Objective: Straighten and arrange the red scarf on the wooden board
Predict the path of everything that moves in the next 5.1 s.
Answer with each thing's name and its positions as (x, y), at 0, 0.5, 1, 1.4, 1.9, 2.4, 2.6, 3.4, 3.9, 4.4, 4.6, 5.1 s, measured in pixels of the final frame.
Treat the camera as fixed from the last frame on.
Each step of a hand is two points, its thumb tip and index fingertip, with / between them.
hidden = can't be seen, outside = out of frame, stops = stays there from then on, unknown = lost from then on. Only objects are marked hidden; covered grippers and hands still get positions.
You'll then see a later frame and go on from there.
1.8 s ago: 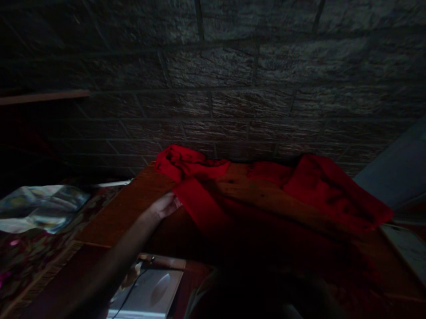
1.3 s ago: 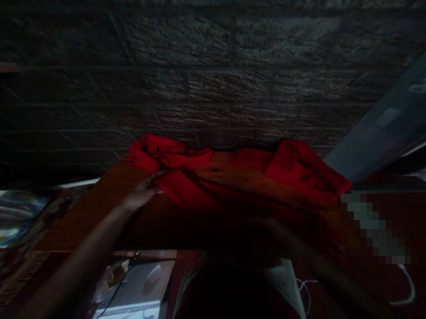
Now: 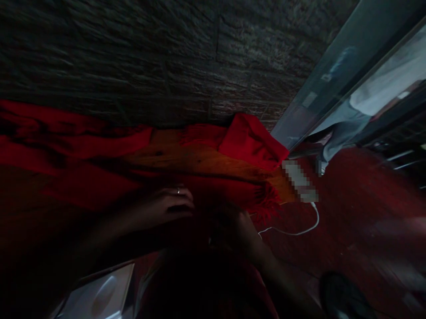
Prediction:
red fringed scarf: (180, 193) (192, 201) (190, 199) (192, 199) (195, 198) stops
left hand: (191, 212)/(195, 214) (192, 211)/(195, 214) (193, 218)/(198, 214) (193, 209)/(195, 211) (192, 206)/(196, 208) (194, 208)/(198, 210) (193, 210)/(197, 212) (192, 212)/(197, 213) (192, 213)/(197, 214) (192, 212)/(197, 214) (193, 212)/(197, 214) (180, 206)/(187, 208)
right hand: (211, 221)/(208, 219) (212, 221)/(209, 222) (211, 216)/(216, 223) (209, 218)/(210, 221) (212, 213)/(210, 218) (218, 221)/(214, 223) (219, 219)/(213, 219) (214, 219)/(212, 221) (209, 219)/(208, 217) (207, 226)/(206, 216) (208, 225)/(205, 218) (208, 229)/(205, 220)

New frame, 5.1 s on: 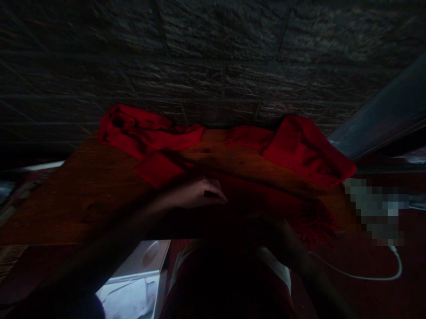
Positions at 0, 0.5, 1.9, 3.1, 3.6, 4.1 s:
left hand: (223, 204)/(228, 206) (206, 193)/(210, 195) (207, 194)/(211, 193) (174, 172)/(173, 175) (179, 168)/(183, 166) (150, 185)/(158, 164)

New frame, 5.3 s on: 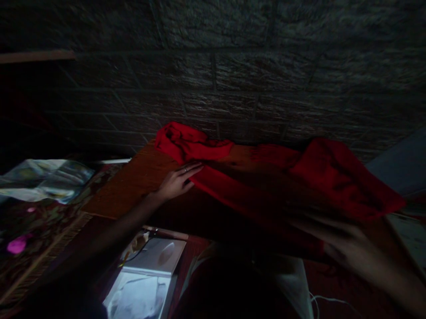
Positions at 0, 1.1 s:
left hand: (194, 180)/(203, 167) (188, 164)/(189, 160)
right hand: (313, 232)/(285, 219) (303, 242)/(282, 227)

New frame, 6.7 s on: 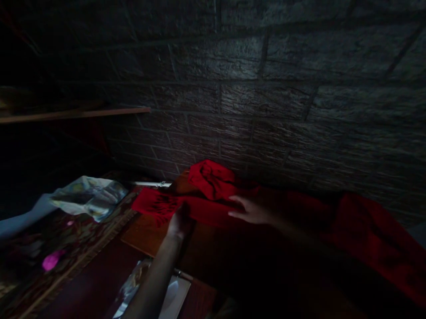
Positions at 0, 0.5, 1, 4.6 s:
red fringed scarf: (213, 213) (214, 212) (215, 210) (283, 229)
left hand: (188, 202)/(190, 200) (159, 183)/(164, 187) (146, 177)/(153, 175) (211, 225)/(216, 208)
right hand: (228, 213)/(226, 197) (252, 228)/(248, 211) (260, 218)/(262, 215) unknown

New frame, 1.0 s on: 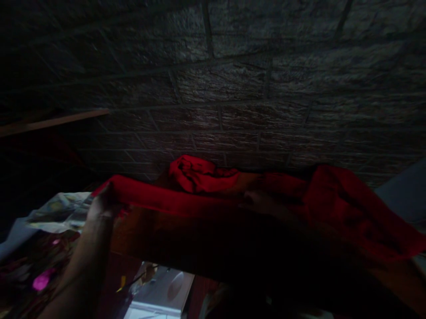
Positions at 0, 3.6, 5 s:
red fringed scarf: (193, 206) (259, 212) (252, 215)
left hand: (113, 186)/(120, 182) (191, 220)/(195, 203) (183, 217)/(187, 197)

